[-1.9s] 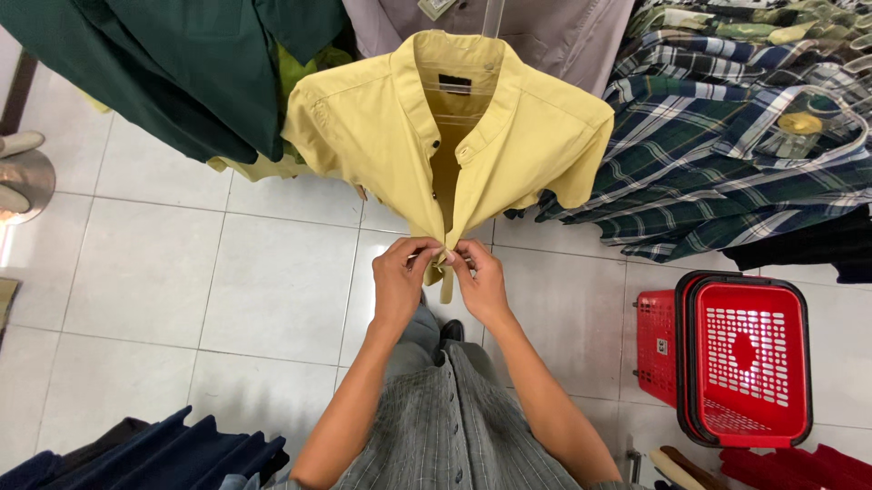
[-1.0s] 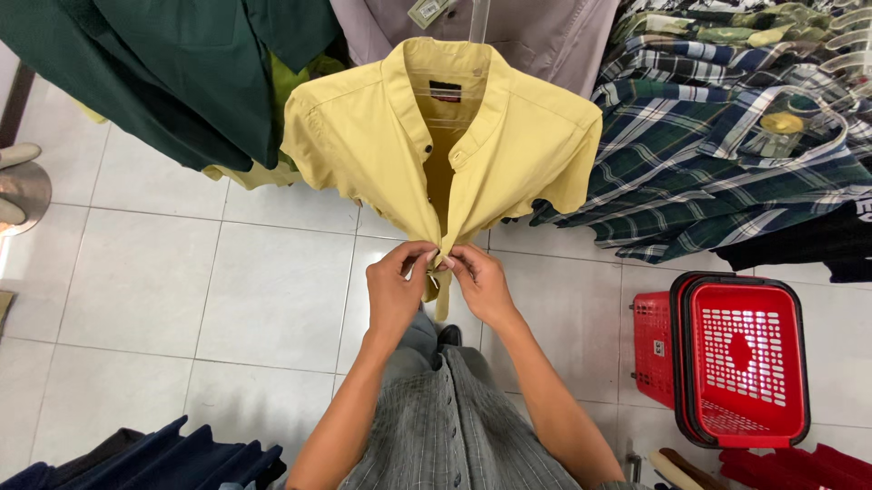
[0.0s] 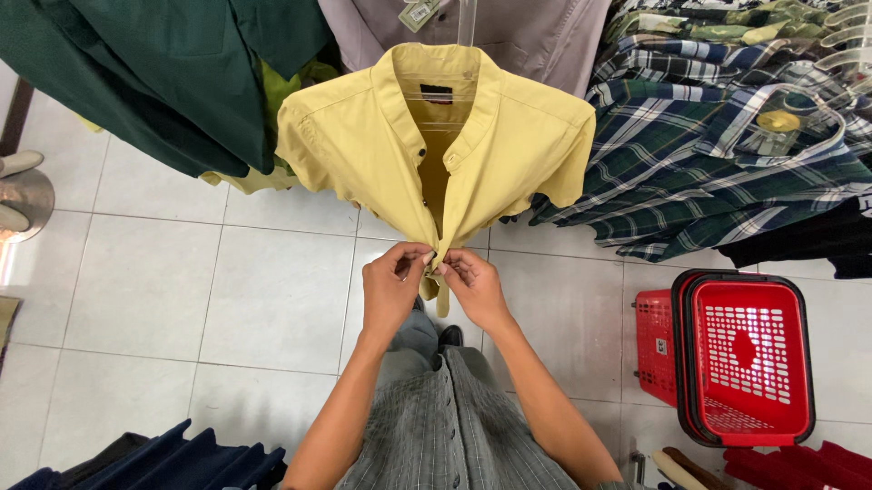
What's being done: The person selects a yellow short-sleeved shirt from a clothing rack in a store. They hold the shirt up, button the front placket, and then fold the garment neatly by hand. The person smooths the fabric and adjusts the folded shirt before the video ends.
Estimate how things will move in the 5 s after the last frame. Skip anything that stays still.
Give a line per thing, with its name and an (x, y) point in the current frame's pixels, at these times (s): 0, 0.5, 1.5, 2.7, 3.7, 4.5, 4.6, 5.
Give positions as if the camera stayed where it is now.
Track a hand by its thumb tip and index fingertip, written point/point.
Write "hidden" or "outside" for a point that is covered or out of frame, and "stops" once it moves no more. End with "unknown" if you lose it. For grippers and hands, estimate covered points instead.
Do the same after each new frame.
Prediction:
left hand: (426, 257)/(430, 251) (436, 257)/(439, 250) (447, 253)/(449, 245) (434, 255)/(431, 238) (448, 264)/(426, 254) (437, 259)/(408, 255) (439, 258)/(413, 253) (435, 248)/(425, 246)
right hand: (441, 267)/(435, 259) (449, 263)/(445, 259) (453, 257)/(455, 262) (451, 255)/(448, 263) (461, 259)/(460, 264) (456, 250)/(453, 260) (452, 249)/(448, 259) (452, 255)/(443, 261)

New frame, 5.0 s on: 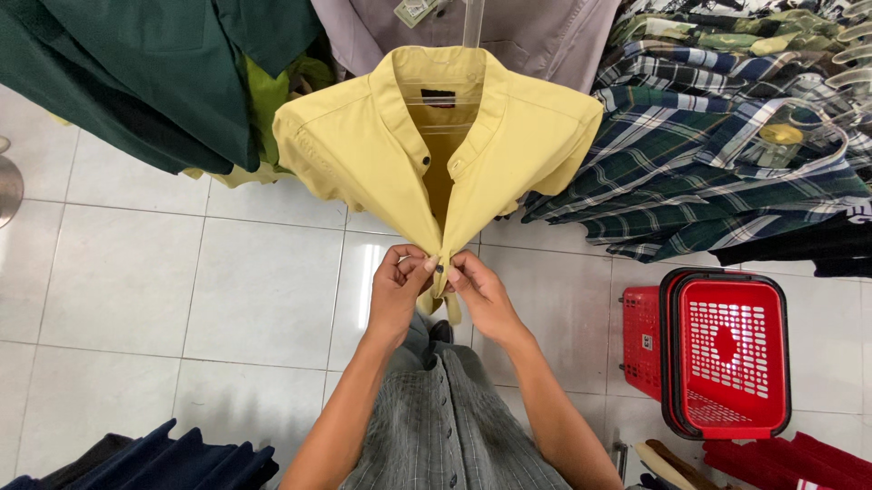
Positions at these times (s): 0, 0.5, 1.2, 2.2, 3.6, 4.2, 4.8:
yellow short-sleeved shirt: (437, 163) (434, 155) (429, 137) (433, 128) (415, 133) stops
left hand: (433, 261)/(422, 257) (437, 257)/(436, 240) (433, 220)/(429, 182) (416, 174)/(414, 161) (399, 193)/(406, 185) (402, 195)/(410, 189) (416, 195)/(415, 183)
right hand: (451, 269)/(442, 275) (452, 237)/(443, 222) (452, 206)/(459, 198) (445, 192)/(442, 195) (421, 207)/(417, 209) (430, 204)/(422, 207) (420, 195)/(421, 205)

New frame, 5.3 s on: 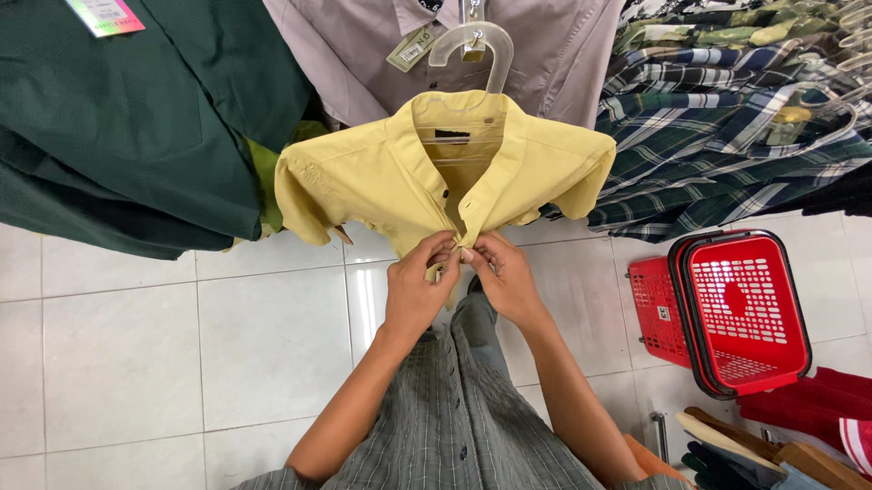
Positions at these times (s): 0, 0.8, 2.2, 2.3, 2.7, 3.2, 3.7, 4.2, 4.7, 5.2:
left hand: (456, 253)/(450, 232) (453, 260)/(430, 257) (464, 266)/(439, 238) (465, 264)/(441, 239) (471, 269)/(456, 245) (448, 206)/(459, 191) (444, 191)/(448, 191) (469, 216)/(473, 212) stops
right hand: (467, 249)/(462, 255) (473, 250)/(466, 260) (471, 263)/(462, 275) (471, 266)/(465, 273) (457, 237)/(470, 208) (487, 233)/(513, 211) (502, 232)/(503, 232) (478, 222)/(476, 234) (478, 217)/(476, 226) (481, 217)/(476, 226)

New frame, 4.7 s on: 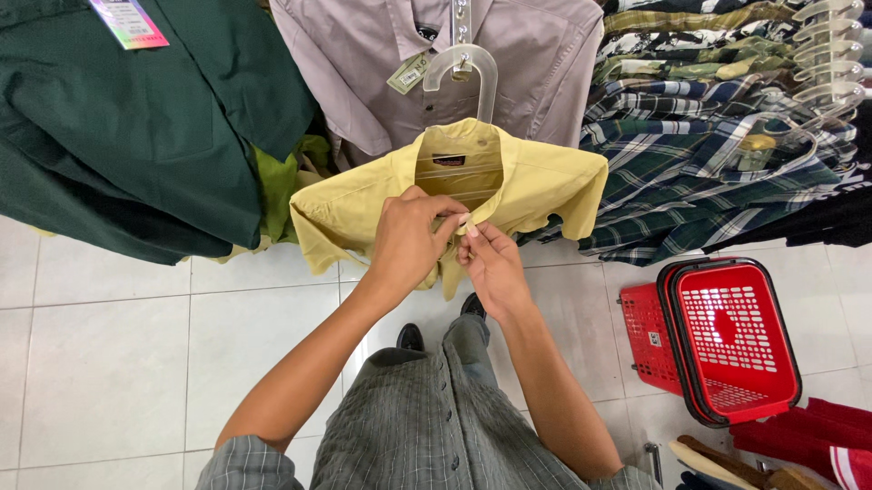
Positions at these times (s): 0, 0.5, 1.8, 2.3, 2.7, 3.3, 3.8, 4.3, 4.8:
left hand: (459, 218)/(464, 216) (458, 224)/(465, 216) (445, 215)/(433, 207) (451, 217)/(416, 210) (453, 230)/(429, 202) (450, 236)/(435, 206) (450, 235)/(433, 209) (453, 238)/(436, 215) (451, 229)/(445, 178)

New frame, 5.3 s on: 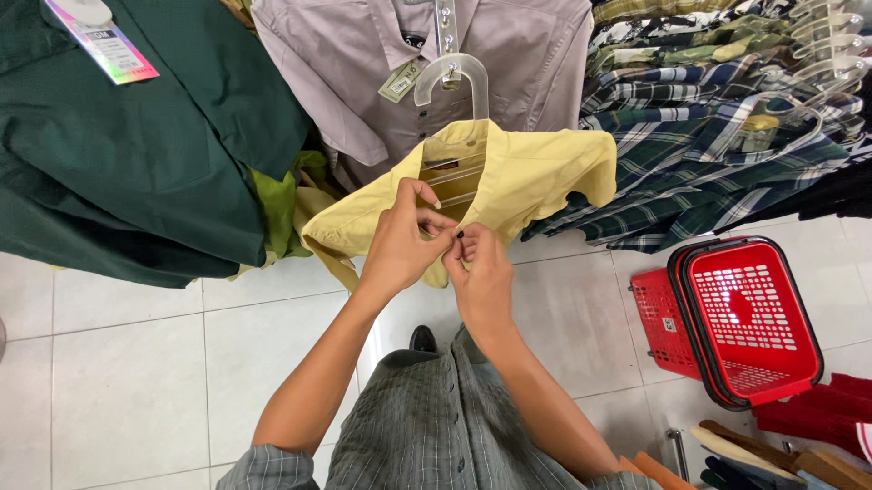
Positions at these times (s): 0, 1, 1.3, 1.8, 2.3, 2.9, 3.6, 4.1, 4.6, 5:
yellow short-sleeved shirt: (456, 197) (460, 193) (465, 191) (464, 198) (475, 203) (477, 202) (466, 196) (448, 184) (443, 188) (442, 192)
left hand: (450, 236)/(434, 203) (459, 227)/(434, 209) (465, 224)/(435, 205) (455, 228)/(434, 196) (458, 242)/(438, 210) (465, 249)/(454, 203) (456, 236)/(456, 195) (406, 158)/(397, 113) (403, 139)/(410, 132) (366, 175)/(348, 170)
right hand: (458, 246)/(465, 234) (487, 230)/(475, 229) (476, 226)/(472, 226) (475, 232)/(471, 233) (482, 239)/(476, 242) (482, 248)/(477, 246) (462, 247)/(462, 241) (485, 156)/(500, 96) (503, 136)/(493, 133) (526, 170)/(538, 167)

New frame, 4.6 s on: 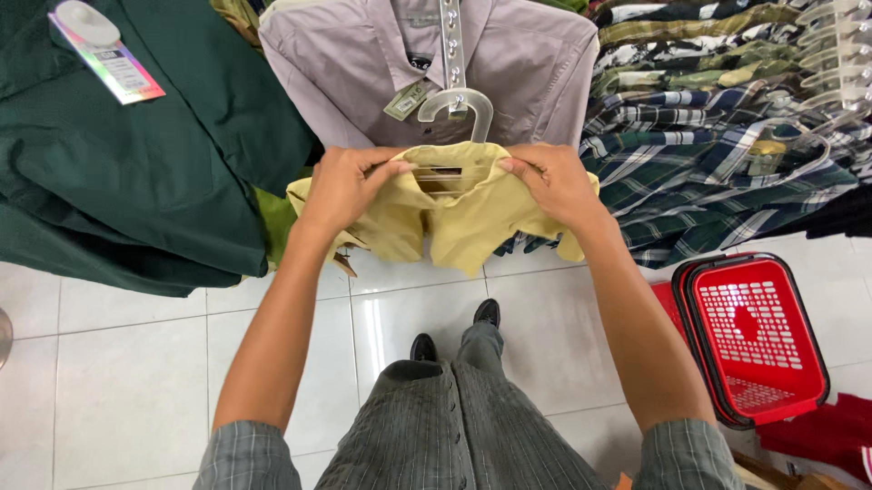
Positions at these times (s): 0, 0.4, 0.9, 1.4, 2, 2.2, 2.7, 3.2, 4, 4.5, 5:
yellow short-sleeved shirt: (444, 208) (444, 210) (441, 225) (446, 234) (449, 251) (443, 238) (449, 251) (461, 281) (481, 332) (478, 339) (472, 379)
left hand: (405, 161)/(412, 154) (367, 193)/(350, 186) (403, 233)/(369, 220) (387, 256)/(365, 242) (374, 290)/(385, 282) (396, 284)/(384, 267) (436, 297)/(414, 287) (451, 361)/(427, 342) (467, 424)/(455, 420) (454, 449)/(443, 426) (433, 485)/(422, 442)
right hand: (505, 158)/(495, 154) (528, 190)/(540, 187) (470, 245)/(486, 230) (490, 259)/(509, 243) (543, 306)/(524, 288) (532, 298)/(532, 274) (477, 298)/(498, 274) (509, 351)/(522, 316) (536, 394)/(538, 364) (529, 415)/(529, 378) (520, 449)/(519, 412)

